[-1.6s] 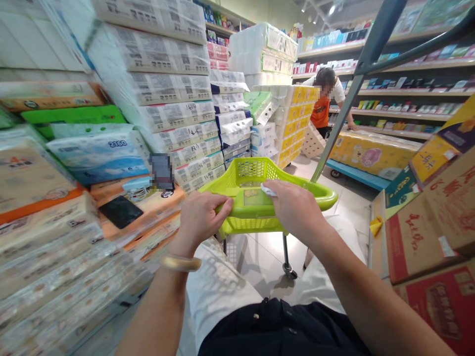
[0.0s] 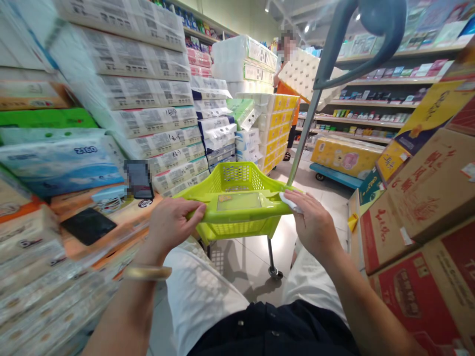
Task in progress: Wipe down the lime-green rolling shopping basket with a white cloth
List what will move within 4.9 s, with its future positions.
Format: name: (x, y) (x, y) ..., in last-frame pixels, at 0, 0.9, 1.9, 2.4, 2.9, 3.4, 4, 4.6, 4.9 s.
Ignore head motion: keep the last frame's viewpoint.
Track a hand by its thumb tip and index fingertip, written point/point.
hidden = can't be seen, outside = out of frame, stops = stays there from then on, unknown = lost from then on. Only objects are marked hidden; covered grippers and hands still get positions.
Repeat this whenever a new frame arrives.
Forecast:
lime-green rolling shopping basket: (239, 198) (238, 198) (239, 197) (239, 192) (242, 192) (246, 190) (246, 194) (241, 195) (239, 197)
white cloth: (289, 202) (268, 205) (283, 202) (260, 211) (299, 206) (297, 209) (286, 212) (271, 215) (273, 209)
left hand: (204, 207)/(201, 215) (203, 206)/(200, 215) (195, 202)/(195, 208) (244, 222)/(249, 199) (264, 225)/(269, 204) (261, 218)/(263, 200) (242, 203)/(245, 201) (245, 212)/(242, 228) (232, 213)/(228, 232)
right hand: (294, 207)/(281, 196) (279, 211)/(263, 199) (285, 203)/(273, 201) (270, 217)/(252, 205) (302, 210)/(290, 203) (301, 213)/(290, 202) (289, 215)/(278, 206) (276, 219)/(266, 210) (274, 206)/(267, 202)

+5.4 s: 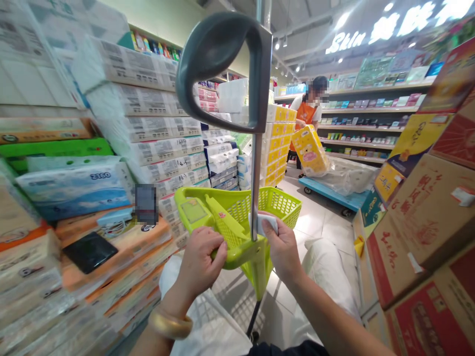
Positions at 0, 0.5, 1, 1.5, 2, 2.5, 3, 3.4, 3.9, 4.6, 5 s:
lime-green rolling shopping basket: (245, 220) (246, 219) (241, 219) (236, 225) (232, 223) (236, 224) (237, 224) (235, 227) (240, 229) (237, 227) (234, 221)
white cloth: (266, 223) (251, 241) (246, 235) (244, 205) (240, 202) (258, 178) (251, 173) (247, 197) (241, 218) (251, 160) (258, 50)
left hand: (225, 240)/(220, 261) (221, 241)/(221, 258) (218, 240)/(218, 258) (215, 240)/(213, 259) (214, 241)/(213, 259) (212, 241)/(211, 260) (212, 240)/(212, 260) (209, 240)/(209, 260) (209, 240)/(209, 259) (206, 241)/(207, 258) (152, 170)/(154, 137)
right hand: (265, 217)/(257, 212) (251, 248)/(239, 240) (251, 247)/(237, 243) (251, 221)/(236, 219) (250, 222)/(233, 219) (258, 185)/(250, 177) (252, 168)/(241, 167) (241, 196)/(238, 201) (239, 215)/(233, 218) (241, 154)/(235, 158) (252, 29)/(240, 33)

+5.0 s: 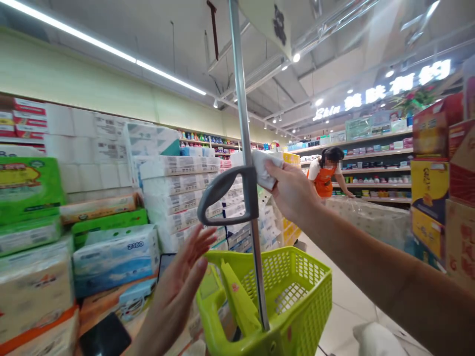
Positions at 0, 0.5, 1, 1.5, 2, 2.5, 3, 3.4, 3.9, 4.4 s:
lime-green rolling shopping basket: (263, 302) (259, 315) (257, 313) (250, 314) (234, 319) (252, 309) (252, 299) (254, 300) (255, 305) (255, 307)
white cloth: (266, 168) (202, 210) (218, 191) (226, 171) (217, 231) (225, 258) (242, 320) (244, 321) (242, 331) (234, 343)
left hand: (204, 257)/(202, 226) (195, 216)/(201, 199) (205, 224)/(200, 197) (184, 223)/(180, 199) (165, 227)/(162, 203) (212, 269)/(212, 247) (229, 292)/(231, 275) (230, 297)/(230, 274) (228, 311)/(227, 283) (224, 335)/(213, 320)
right hand: (261, 161)/(254, 161) (225, 223)/(193, 215) (236, 201)/(212, 198) (233, 181)/(216, 176) (231, 239)/(208, 238) (224, 259)/(217, 247) (254, 328)/(233, 313) (257, 328)/(236, 312) (254, 342)/(232, 324) (239, 353)/(226, 340)

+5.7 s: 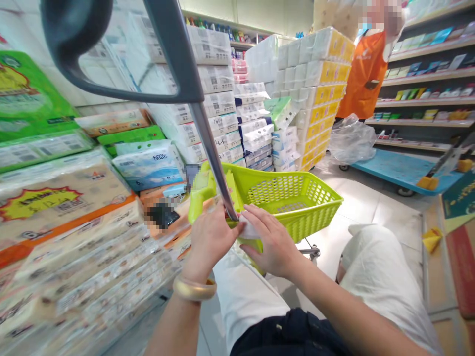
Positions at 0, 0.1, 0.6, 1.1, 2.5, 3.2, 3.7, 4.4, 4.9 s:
white cloth: (248, 227) (247, 226) (246, 223) (247, 219) (260, 218) (250, 222) (252, 222) (248, 223) (250, 220)
right hand: (244, 242)/(236, 215) (248, 237)/(238, 214) (254, 229)/(238, 216) (251, 226)/(239, 212) (266, 225)/(252, 210) (260, 229)/(244, 213) (262, 227)/(246, 214) (259, 228)/(241, 216) (257, 224)/(241, 213)

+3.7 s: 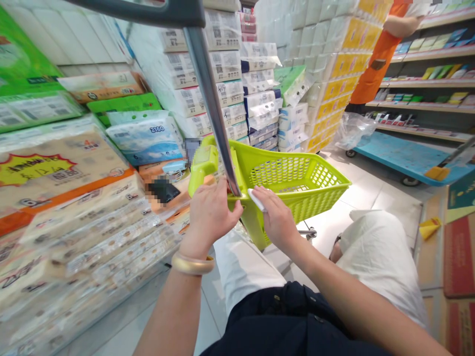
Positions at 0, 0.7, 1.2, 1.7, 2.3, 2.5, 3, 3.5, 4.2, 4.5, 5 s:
white cloth: (256, 200) (251, 201) (254, 198) (256, 199) (254, 200) (269, 197) (272, 196) (268, 195) (279, 194) (257, 196) (260, 203)
right hand: (265, 206)/(250, 191) (263, 206)/(245, 193) (261, 202)/(245, 191) (265, 202)/(249, 192) (264, 205)/(247, 193) (276, 204)/(261, 190) (280, 203)/(264, 190) (277, 201)/(263, 189) (286, 200)/(272, 188) (267, 202)/(251, 190) (269, 209)/(255, 195)

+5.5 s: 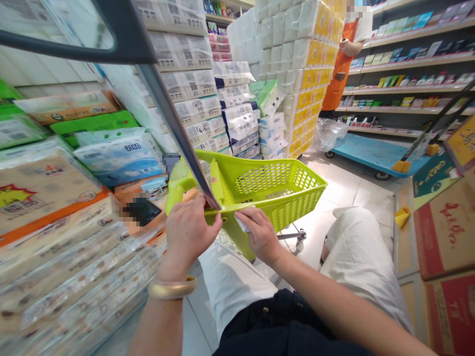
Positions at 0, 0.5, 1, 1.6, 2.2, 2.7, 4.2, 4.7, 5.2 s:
lime-green rolling shopping basket: (248, 194) (249, 195) (248, 195) (249, 195) (248, 194) (248, 195) (264, 196) (271, 200) (267, 199)
white cloth: (242, 221) (245, 220) (250, 218) (247, 219) (256, 216) (281, 206) (247, 201) (254, 206) (264, 205)
left hand: (217, 211)/(209, 207) (217, 212)/(209, 207) (217, 212)/(209, 206) (217, 212)/(210, 206) (217, 211)/(209, 206) (217, 211)/(208, 208) (220, 198)/(213, 195) (225, 207)/(210, 186) (248, 216)/(246, 199)
right hand: (250, 223)/(234, 213) (253, 222)/(237, 212) (258, 221)/(242, 212) (255, 221)/(239, 212) (263, 218)/(249, 208) (288, 210)/(276, 199) (258, 208)/(242, 197) (261, 210)/(249, 199) (270, 211)/(257, 199)

